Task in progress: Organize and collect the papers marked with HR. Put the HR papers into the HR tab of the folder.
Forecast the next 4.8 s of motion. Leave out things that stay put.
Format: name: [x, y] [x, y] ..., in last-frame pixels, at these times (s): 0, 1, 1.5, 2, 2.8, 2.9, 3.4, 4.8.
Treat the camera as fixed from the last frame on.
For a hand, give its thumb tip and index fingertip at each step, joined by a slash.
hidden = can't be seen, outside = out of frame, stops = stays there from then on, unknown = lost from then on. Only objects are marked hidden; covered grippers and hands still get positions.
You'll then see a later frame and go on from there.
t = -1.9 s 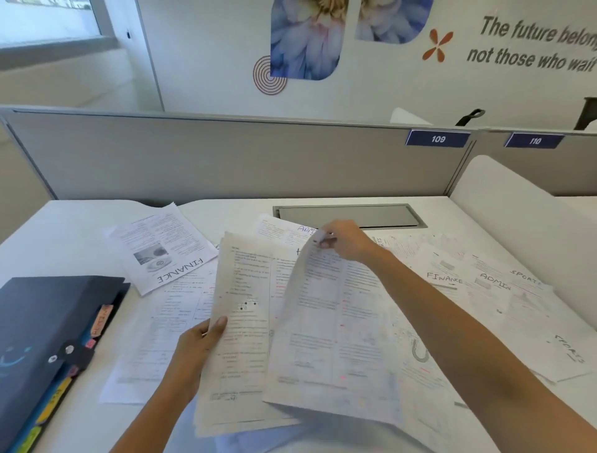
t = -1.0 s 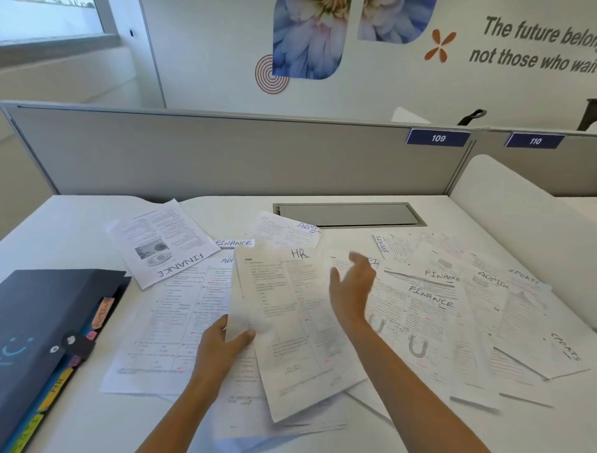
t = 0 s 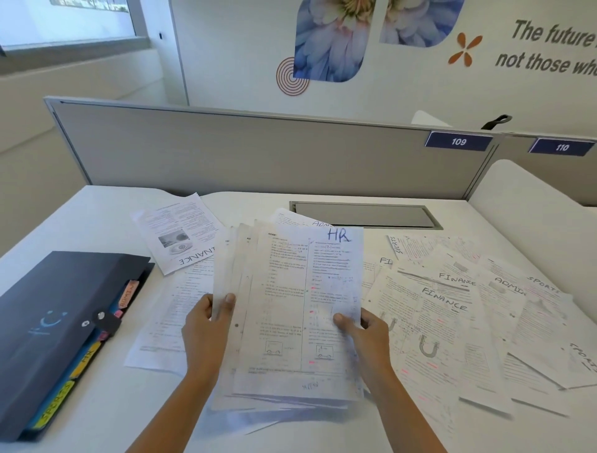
stack of HR papers: [291, 316] [281, 225] [275, 283] [272, 291] [217, 272] [214, 271] [217, 282] [170, 282]
dark expanding folder with tabs: [61, 332] [61, 332] [61, 332] [61, 332] [61, 332] [61, 332] outside outside
left hand: [231, 292]/[227, 312] [204, 229]/[207, 225] [210, 271]/[212, 266] [215, 312]/[219, 303] [131, 292]/[136, 277] [96, 303]/[102, 284] [78, 372]/[21, 336] outside/[13, 322]
right hand: [334, 317]/[336, 309] [315, 252]/[332, 231] [321, 280]/[330, 261] [316, 308]/[328, 281] [265, 289]/[264, 297] [255, 289]/[254, 295] [237, 311]/[238, 306] [203, 301]/[202, 300]

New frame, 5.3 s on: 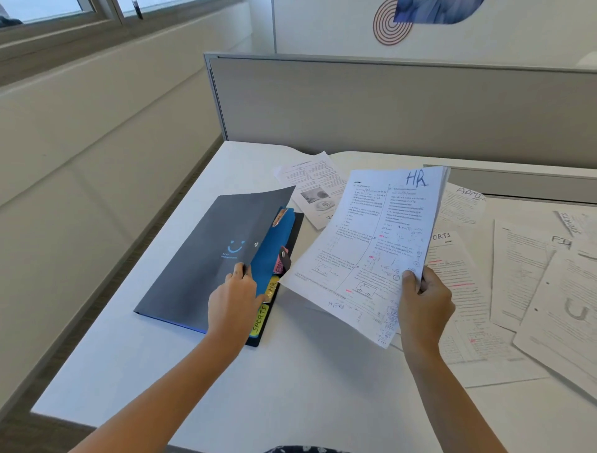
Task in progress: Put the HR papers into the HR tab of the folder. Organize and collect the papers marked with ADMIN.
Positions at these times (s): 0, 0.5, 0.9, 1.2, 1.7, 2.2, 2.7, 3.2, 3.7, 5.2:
stack of HR papers: [375, 250] [379, 248] [349, 243] [308, 242] [286, 236] [267, 250] [251, 269] hidden hidden hidden
dark expanding folder with tabs: [222, 262] [221, 256] [222, 250] [210, 248] [207, 247] [211, 241] [210, 247] [204, 250] [222, 250] [540, 289]
stack of ADMIN papers: [369, 263] [369, 263] [369, 263] [369, 263] [369, 263] [369, 263] [369, 263] [369, 263] [369, 263] [398, 271]
left hand: [269, 293]/[244, 269] [245, 281]/[240, 248] [209, 275]/[230, 239] [213, 269]/[232, 233] [217, 264]/[236, 229] [230, 261]/[243, 229] [228, 303]/[243, 262] [237, 306]/[249, 270] [263, 303]/[266, 301] [371, 289]/[368, 296]
right hand: [412, 272]/[404, 274] [416, 270]/[407, 270] [388, 261]/[383, 275] [358, 244]/[360, 261] [328, 231]/[329, 238] [281, 244]/[279, 251] [240, 260]/[244, 264] [248, 265]/[250, 267] [321, 269]/[305, 267] [438, 306]/[442, 303]

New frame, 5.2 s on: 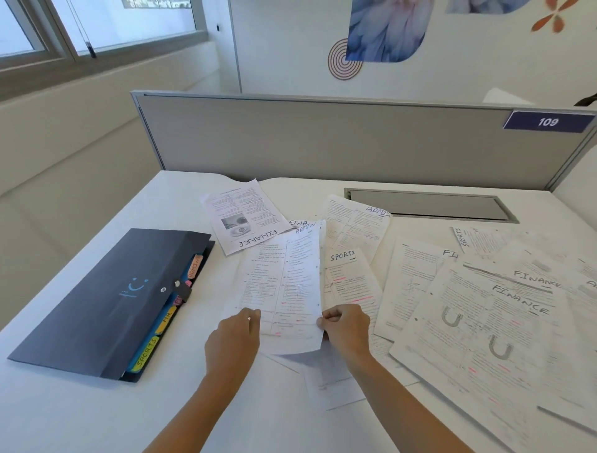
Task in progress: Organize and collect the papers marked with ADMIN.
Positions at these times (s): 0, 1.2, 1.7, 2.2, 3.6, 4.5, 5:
stack of ADMIN papers: [283, 290] [330, 283] [343, 291] [372, 295] [353, 308] [356, 314] [352, 307]
ADMIN sheet with two small diagrams: hidden outside outside outside [551, 240] [363, 314] [359, 307]
ADMIN sheet with tables: hidden hidden hidden hidden [578, 293] [578, 293] [537, 298]
FINANCE sheet with U-shaped drawings: [478, 336] [476, 334] [433, 326] [498, 329] stops
left hand: [250, 309]/[253, 316] [296, 320]/[296, 312] [306, 321]/[305, 313] [333, 317]/[331, 311] [318, 330]/[318, 328] [316, 333]/[316, 329] [314, 328]/[314, 323]
right hand: [320, 322]/[321, 319] [482, 364]/[523, 361] [463, 359]/[473, 332] [526, 360]/[576, 363] outside [452, 334]/[456, 321] [568, 341]/[582, 347]

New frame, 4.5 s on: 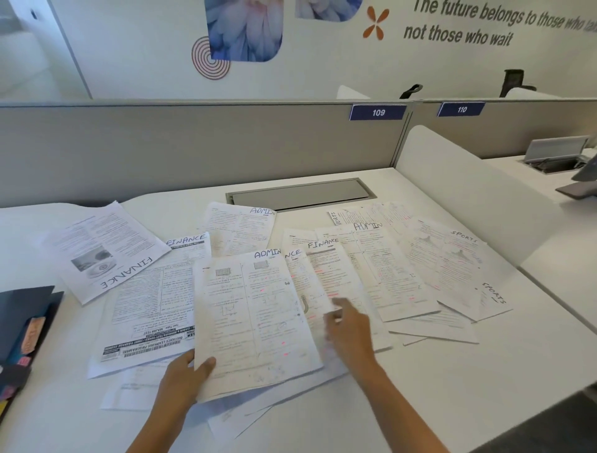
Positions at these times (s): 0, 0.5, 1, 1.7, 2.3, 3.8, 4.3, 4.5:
stack of ADMIN papers: [252, 322] [247, 316] [245, 315] [233, 325] [199, 309] [183, 335] [178, 333] [181, 328]
ADMIN sheet with tables: [387, 271] [378, 265] [359, 197] [214, 338] [174, 313] [149, 320] [148, 316] [148, 315]
ADMIN sheet with pink highlight: [239, 229] [239, 229] [239, 229] [239, 229] [239, 229] [227, 225] [220, 193] [259, 140]
left hand: [211, 359]/[212, 354] [209, 353]/[209, 347] [209, 358]/[208, 350] [185, 340]/[205, 344] [163, 353]/[154, 341] [126, 374]/[123, 371] [124, 368]/[121, 367] [130, 363]/[127, 359]
right hand: [336, 311]/[338, 297] [417, 285]/[426, 286] [408, 233]/[403, 230] [295, 323]/[295, 311] [278, 293]/[278, 279] [238, 256]/[258, 246] [256, 204]/[260, 206] [279, 187]/[288, 185]

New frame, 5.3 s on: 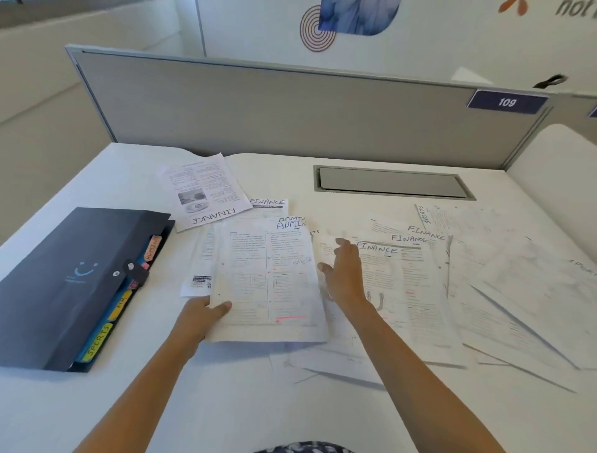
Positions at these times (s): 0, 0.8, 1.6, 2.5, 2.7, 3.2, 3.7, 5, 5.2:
stack of ADMIN papers: [267, 280] [301, 274] [320, 283] [310, 279] [313, 279] [310, 277] [260, 267] [244, 274] [231, 275]
ADMIN sheet with pink highlight: [267, 280] [302, 275] [322, 284] [313, 281] [316, 281] [313, 279] [262, 268] [243, 274] [230, 275]
FINANCE sheet with U-shaped drawings: [378, 308] [378, 308] [378, 308] [378, 308] [378, 308] [378, 308] [378, 308] [355, 282] [354, 276]
FINANCE text sheet: [424, 294] [381, 310] [419, 373] stops
FINANCE text sheet: [424, 235] [371, 237] hidden hidden hidden hidden [412, 221] stops
SPORTS text sheet: [485, 313] [485, 313] [434, 284] [391, 277] [391, 277] [388, 274] [421, 246] [454, 228] [454, 228]
SPORTS sheet with sideways label: outside outside outside [491, 309] [492, 309] [526, 345] stops
left hand: [229, 300]/[231, 304] [260, 294]/[259, 284] [279, 302]/[278, 291] [272, 299]/[270, 288] [274, 300]/[271, 288] [271, 298]/[267, 287] [226, 296]/[223, 285] [212, 304]/[209, 295] [198, 302]/[195, 294]
right hand: [323, 264]/[336, 241] [387, 312]/[400, 296] [477, 338]/[511, 346] [471, 305]/[466, 305] [482, 319]/[503, 319] [422, 304]/[447, 303] [451, 300]/[445, 300] [385, 298]/[402, 275] [350, 298]/[363, 283]

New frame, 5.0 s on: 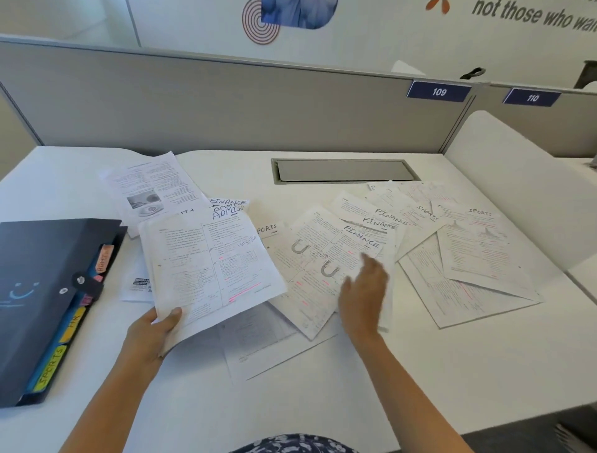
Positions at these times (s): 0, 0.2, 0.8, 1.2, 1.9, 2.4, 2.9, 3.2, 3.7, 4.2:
stack of ADMIN papers: [210, 273] [196, 275] [189, 272] [197, 272] [218, 266] [212, 263] [241, 249] [272, 235] [279, 237] [271, 224]
ADMIN sheet with pink highlight: [210, 273] [196, 275] [189, 272] [197, 272] [218, 266] [212, 263] [241, 249] [272, 237] [279, 240] [271, 230]
ADMIN text sheet: hidden hidden hidden [258, 236] [258, 236] [271, 250] [311, 204] [342, 188] hidden hidden
FINANCE sheet with U-shaped drawings: [322, 266] [319, 261] [411, 251] stops
SPORTS sheet with pink marks: [271, 318] [271, 318] [272, 292] [287, 295] [385, 312] stops
left hand: [179, 308]/[175, 300] [164, 308]/[159, 300] [148, 307]/[142, 297] [160, 307]/[153, 299] [183, 300]/[177, 289] [177, 296]/[168, 284] [202, 281]/[202, 274] [224, 268]/[228, 260] [234, 267]/[227, 249] [215, 211]/[204, 197]
right hand: [350, 278]/[364, 255] [319, 282]/[329, 267] [285, 297]/[320, 287] [320, 301]/[358, 294] [291, 309]/[303, 288] [273, 292]/[262, 287] [338, 246]/[334, 245] [343, 241]/[339, 249] [326, 240]/[319, 238] [315, 225]/[326, 216]

